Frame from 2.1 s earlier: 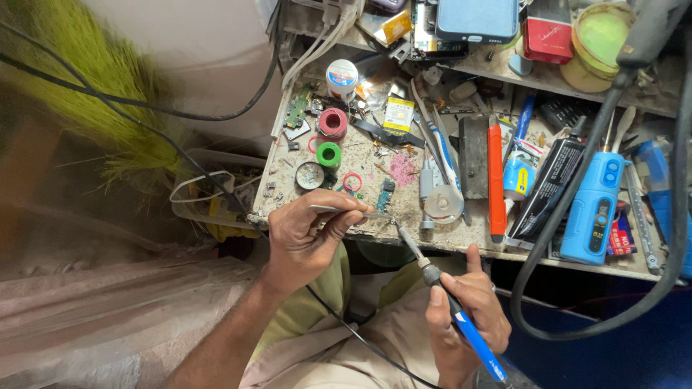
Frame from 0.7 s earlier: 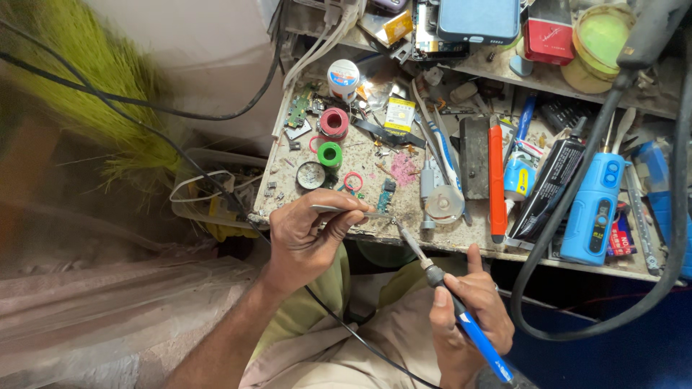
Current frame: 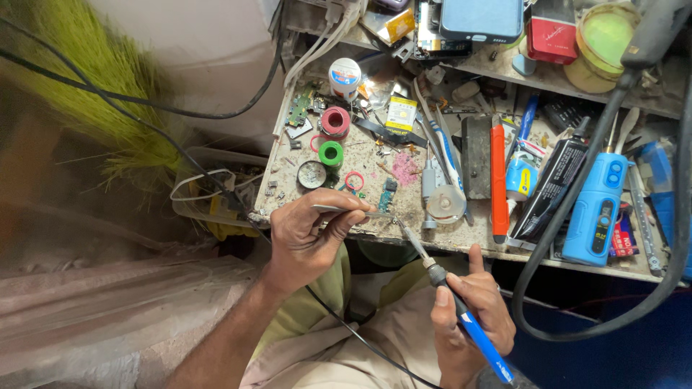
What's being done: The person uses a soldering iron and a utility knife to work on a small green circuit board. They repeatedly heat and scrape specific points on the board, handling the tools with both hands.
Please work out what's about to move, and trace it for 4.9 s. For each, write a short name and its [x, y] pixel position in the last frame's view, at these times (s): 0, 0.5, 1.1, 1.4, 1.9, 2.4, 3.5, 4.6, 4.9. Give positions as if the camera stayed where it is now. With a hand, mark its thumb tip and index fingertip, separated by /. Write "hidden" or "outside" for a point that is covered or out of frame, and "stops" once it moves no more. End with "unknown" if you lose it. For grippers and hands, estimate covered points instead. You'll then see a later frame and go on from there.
blue soldering iron: [456, 304] [452, 302] [455, 303] [456, 303] [458, 303] [453, 300] [453, 302] [480, 319] [502, 347]
metal tweezers: [351, 211] [350, 210] [350, 210] [351, 209] [350, 209] [350, 208] [349, 210] [336, 198] [318, 153]
left hand: [358, 215]/[356, 206] [358, 215]/[356, 206] [357, 215]/[355, 206] [357, 213]/[355, 204] [358, 214]/[355, 205] [357, 213]/[354, 205] [356, 216]/[353, 206] [340, 200]/[339, 190] [328, 166]/[319, 148]
right hand: [443, 287]/[453, 278] [441, 286]/[449, 276] [441, 286]/[452, 277] [443, 284]/[452, 275] [442, 284]/[452, 275] [439, 282]/[449, 272] [440, 284]/[450, 274] [469, 304]/[476, 283] [468, 337]/[490, 307]

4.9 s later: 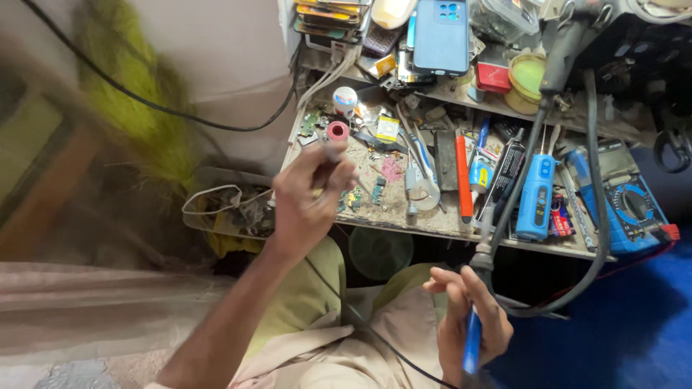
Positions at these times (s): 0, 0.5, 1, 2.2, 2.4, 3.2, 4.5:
blue soldering iron: [477, 297] [478, 283] [441, 247] [419, 221] [416, 224] [452, 223] [456, 223]
metal tweezers: [339, 160] [454, 132] [448, 171] stops
small green circuit board: [383, 207] hidden hidden [384, 198] [368, 195] [398, 205] [399, 214]
left hand: [349, 167]/[342, 154] [463, 135]/[446, 105] [382, 192]/[378, 182] [382, 203]/[391, 183] [378, 198]/[385, 184] [400, 197]/[404, 170] [396, 225]/[396, 216]
right hand: [452, 292]/[466, 269] [451, 260]/[461, 255] [415, 243]/[419, 232] [396, 223]/[404, 213] [396, 226]/[403, 214] [415, 213]/[434, 211] [411, 220]/[438, 213]

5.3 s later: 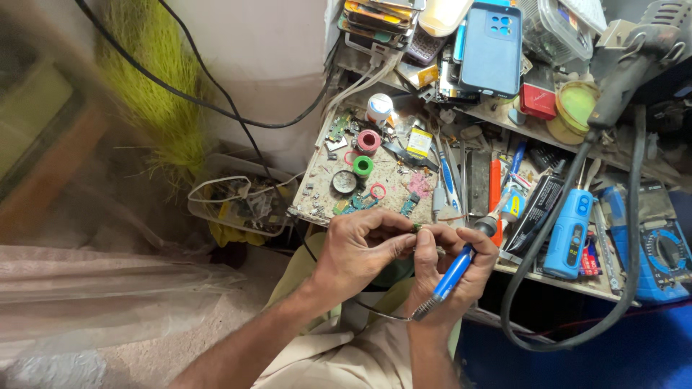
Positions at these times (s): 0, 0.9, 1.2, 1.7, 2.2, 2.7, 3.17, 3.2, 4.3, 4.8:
blue soldering iron: [474, 244] [468, 247] [472, 246] [464, 232] [468, 236] [473, 239] [458, 261] [457, 262] [512, 233] [492, 249]
small green circuit board: [417, 229] [408, 232] [408, 239] [405, 245] [410, 248] [415, 254] [395, 265] [394, 268] [325, 195] [322, 184]
orange utility knife: [495, 198] [495, 198] [495, 198] [495, 198] [495, 198] [495, 198] [495, 198] [495, 198] [487, 201] [431, 215]
left hand: [411, 239]/[411, 228] [401, 243]/[404, 232] [398, 240]/[401, 230] [397, 248]/[405, 241] [401, 258]/[403, 224] [391, 274]/[408, 247] [390, 261]/[397, 256] [388, 263]/[396, 258] [329, 202]/[336, 210] [324, 187]/[333, 192]
right hand: [424, 237]/[463, 230] [417, 241]/[458, 228] [425, 241]/[460, 229] [417, 240]/[442, 222] [420, 241]/[451, 223] [424, 244]/[456, 228] [411, 267]/[441, 251] [411, 267]/[441, 252] [483, 233]/[499, 226] [457, 239]/[472, 235]

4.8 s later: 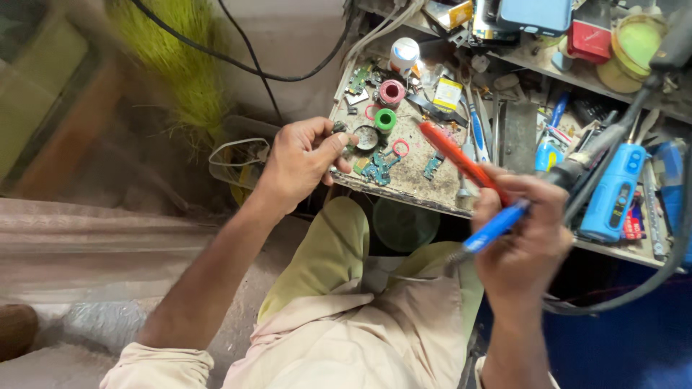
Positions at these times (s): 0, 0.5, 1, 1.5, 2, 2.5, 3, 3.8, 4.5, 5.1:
blue soldering iron: [535, 197] [446, 166] [460, 168] [506, 193] [492, 197] [471, 204] [443, 202] [432, 202] [419, 203] [425, 200]
small green circuit board: [342, 132] [336, 134] [337, 135] [305, 148] [306, 155] [309, 156] [308, 158] [310, 162] stops
orange utility knife: [463, 162] [400, 155] [405, 158] [437, 175] [428, 183] [413, 191] [388, 192] [380, 190] [372, 192] [379, 190]
left hand: [343, 135]/[353, 141] [343, 140]/[349, 136] [342, 140]/[349, 137] [307, 151]/[305, 163] [306, 157]/[303, 168] [306, 155]/[304, 157] stops
right hand: [493, 187]/[511, 181] [418, 171]/[424, 159] [426, 173]/[441, 160] [459, 191]/[481, 182] [450, 202]/[471, 190] [433, 208]/[451, 197] [408, 210]/[425, 200] [397, 205]/[413, 197] [387, 206]/[397, 198] [393, 203]/[405, 194]

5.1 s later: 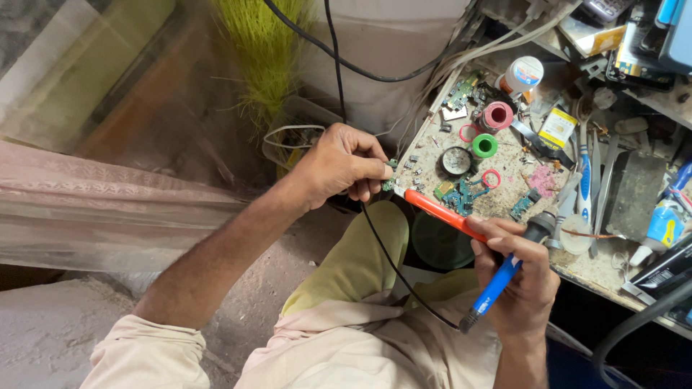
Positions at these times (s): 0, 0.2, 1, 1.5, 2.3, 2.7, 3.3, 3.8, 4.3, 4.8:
blue soldering iron: [520, 252] [518, 244] [542, 252] [562, 243] [561, 242] [526, 263] [510, 252] [515, 252] [522, 256] [532, 255]
orange utility knife: [450, 217] [445, 213] [468, 211] [494, 199] [488, 199] [455, 216] [444, 215] [449, 215] [451, 216] [462, 213]
right hand: [476, 243]/[499, 240] [473, 237]/[497, 235] [498, 243]/[524, 241] [514, 232]/[540, 230] [514, 232]/[544, 227] [485, 251]/[506, 250] [469, 241]/[488, 240] [472, 240]/[492, 239] [482, 242]/[502, 242] [495, 243]/[515, 242]

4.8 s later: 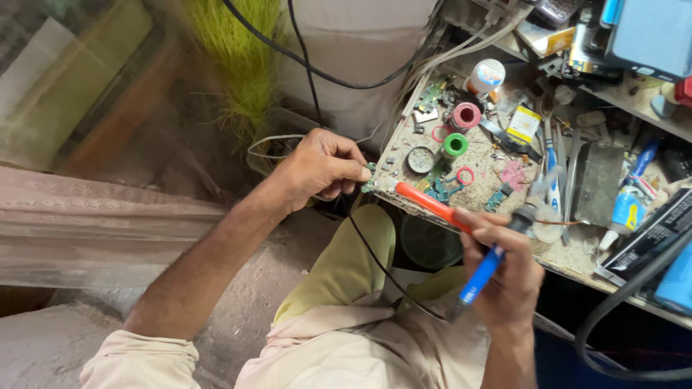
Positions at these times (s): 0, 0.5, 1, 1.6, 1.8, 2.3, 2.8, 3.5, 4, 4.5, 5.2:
blue soldering iron: [503, 244] [639, 280] [608, 309] [539, 295] [542, 293] [502, 233] [495, 227] [510, 250] [439, 259] [430, 254] [431, 254]
orange utility knife: [438, 209] [598, 207] [568, 203] stops
right hand: [470, 235]/[487, 233] [602, 246]/[616, 254] [592, 319]/[648, 280] [560, 287]/[534, 285] [564, 285]/[537, 275] [489, 220]/[508, 199] [483, 214]/[500, 192] [491, 233]/[504, 215] [422, 247]/[428, 229] [413, 244]/[420, 225] [414, 247]/[423, 227]

